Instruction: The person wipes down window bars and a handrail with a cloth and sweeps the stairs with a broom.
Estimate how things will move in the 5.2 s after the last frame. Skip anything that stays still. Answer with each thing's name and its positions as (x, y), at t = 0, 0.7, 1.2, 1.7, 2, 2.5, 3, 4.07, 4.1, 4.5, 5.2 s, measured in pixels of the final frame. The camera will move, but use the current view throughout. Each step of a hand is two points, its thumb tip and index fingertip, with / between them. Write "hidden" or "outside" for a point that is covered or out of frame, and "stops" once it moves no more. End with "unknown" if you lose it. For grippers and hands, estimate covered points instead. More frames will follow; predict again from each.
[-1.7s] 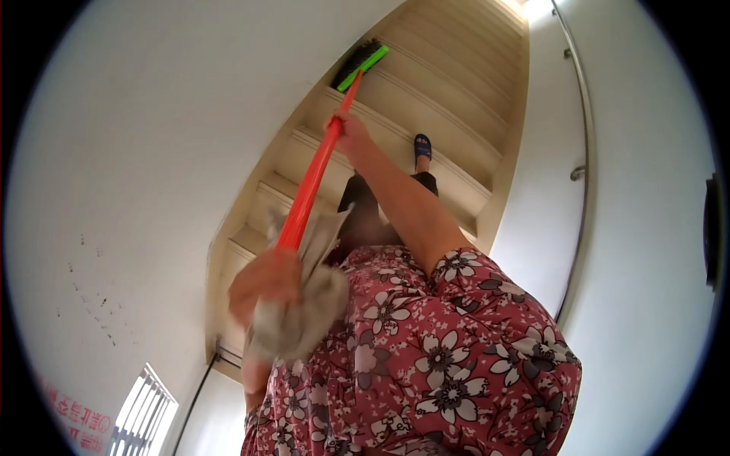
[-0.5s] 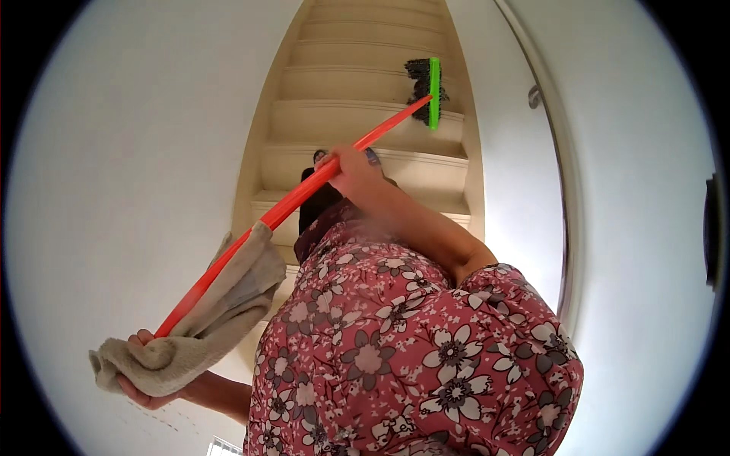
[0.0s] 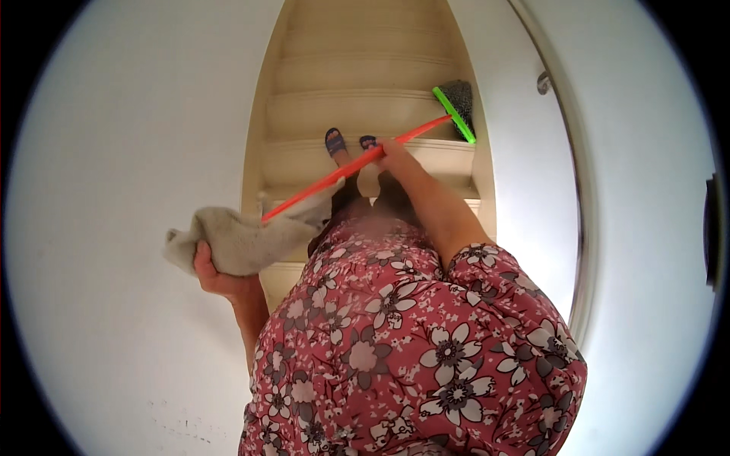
red-handled mop with green head: (399, 140) (347, 97) (326, 128) (344, 128) (345, 94) (291, 123) (233, 168) (214, 317) (215, 316) (215, 312) (250, 380)
beige cloth with gray stripe: (242, 239) (265, 343) (212, 372) (215, 356) (239, 349) (282, 222) (234, 205) (501, 48) (499, 49) (398, 58) (475, 19)
left hand: (196, 249)/(193, 226) (245, 421)/(215, 401) (158, 451)/(145, 425) (170, 423)/(152, 398) outside/(174, 425) (278, 216)/(285, 211) (223, 201)/(215, 191) (188, 314)/(190, 315) (189, 314)/(191, 315) (188, 307)/(190, 308) (216, 378)/(220, 378)
right hand: (373, 141)/(373, 142) (322, 101)/(328, 107) (292, 135)/(298, 139) (310, 135)/(317, 138) (300, 107)/(306, 111) (267, 136)/(272, 139) (260, 230)/(257, 219) (546, 9)/outside (532, 13)/(544, 1) (398, 59)/(385, 28) outside

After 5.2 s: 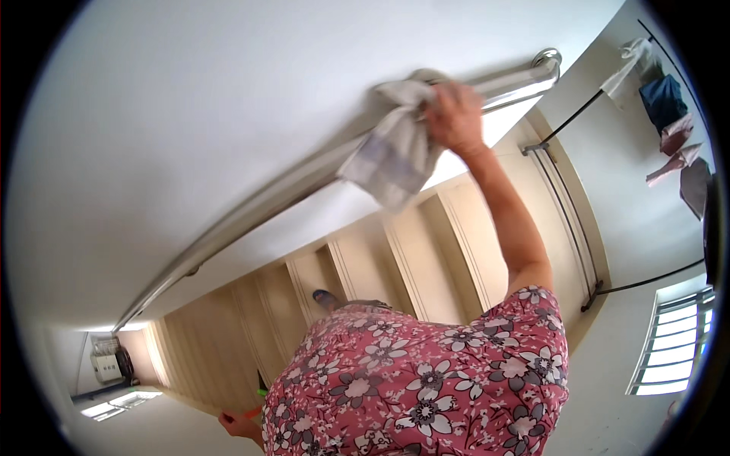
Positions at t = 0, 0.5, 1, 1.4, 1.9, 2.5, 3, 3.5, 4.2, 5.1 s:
red-handled mop with green head: (251, 413) (214, 395) (204, 382) (199, 335) (267, 225) (411, 121) (414, 128) (335, 105) (349, 117) (350, 194)
beige cloth with gray stripe: (397, 142) (473, 151) (210, 285) (301, 244) (465, 172) (555, 189) (547, 201) (512, 303) stops
left hand: (221, 407)/(224, 408) (193, 395)/(195, 396) (192, 388)/(195, 391) (187, 357)/(190, 360) (221, 276)/(224, 278) (367, 104)/(366, 106) (372, 114)/(371, 116) (287, 116)/(290, 118) (158, 68)/(176, 145) (309, 396)/(297, 367)
right hand: (430, 106)/(436, 87) (536, 125)/(555, 119) (357, 203)/(350, 171) (367, 217)/(366, 193) (454, 173)/(466, 166) (535, 212)/(554, 199) (532, 217)/(552, 210) (451, 207)/(468, 196) (355, 147)/(347, 153) (348, 169)/(353, 174)

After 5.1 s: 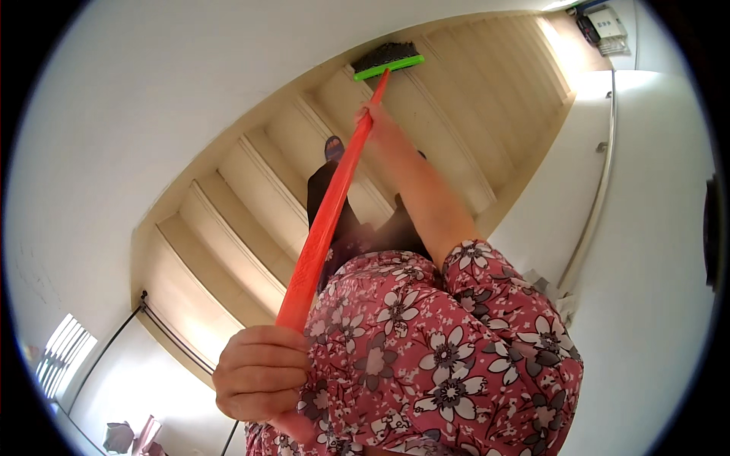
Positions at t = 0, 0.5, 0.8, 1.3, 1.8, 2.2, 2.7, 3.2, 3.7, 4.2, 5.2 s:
red-handled mop with green head: (362, 132) (355, 136) (329, 124) (351, 136) (328, 154) (308, 147) (333, 155) (320, 170) (256, 211) (310, 178) (305, 213)
left hand: (306, 437)/(292, 393) outside/(268, 435) outside (250, 430)/(272, 392) outside/(189, 448) outside (181, 381)/(195, 379) (125, 359)/(112, 337) (115, 325)/(110, 302) (180, 382)/(168, 350) (118, 405)/(152, 399)
right hand: (361, 101)/(367, 106) (362, 104)/(369, 108) (345, 92)/(348, 94) (356, 109)/(361, 112) (341, 126)/(349, 127) (318, 114)/(324, 119) (337, 131)/(342, 132) (338, 148)/(340, 146) (348, 162)/(352, 172) (324, 151)/(321, 154) (311, 189)/(313, 185)

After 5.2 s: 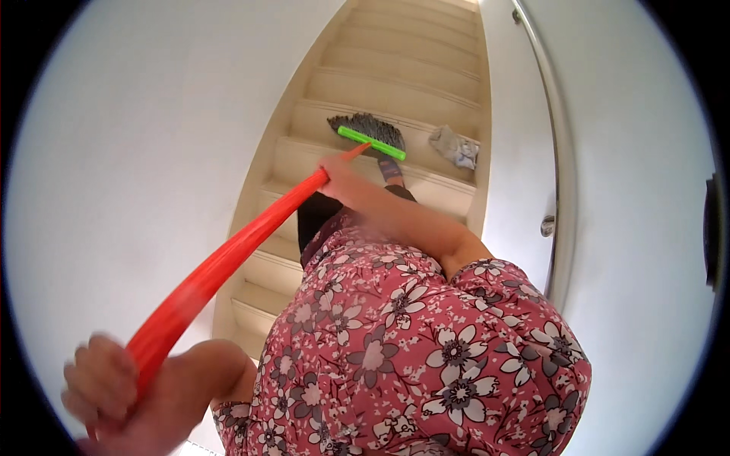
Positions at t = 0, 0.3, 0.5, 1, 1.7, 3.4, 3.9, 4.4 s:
red-handled mop with green head: (316, 180) (338, 169) (348, 150) (335, 88) (315, 123) (218, 68) (236, 42) (258, 16)
beige cloth with gray stripe: (454, 147) (454, 147) (454, 147) (454, 147) (454, 147) (454, 147) (389, 53) (488, 32)
left hand: (76, 419)/(117, 413) (101, 292)/(147, 307) (109, 349)/(148, 359) outside (283, 389)/(250, 374) (80, 325)/(71, 307) unknown
right hand: (314, 162)/(316, 158) (350, 152)/(351, 153) (356, 134)/(360, 131) (333, 74)/(338, 78) (315, 108)/(319, 107) (390, 107)/(396, 103) (397, 89)/(399, 88) (485, 74)/(488, 72)

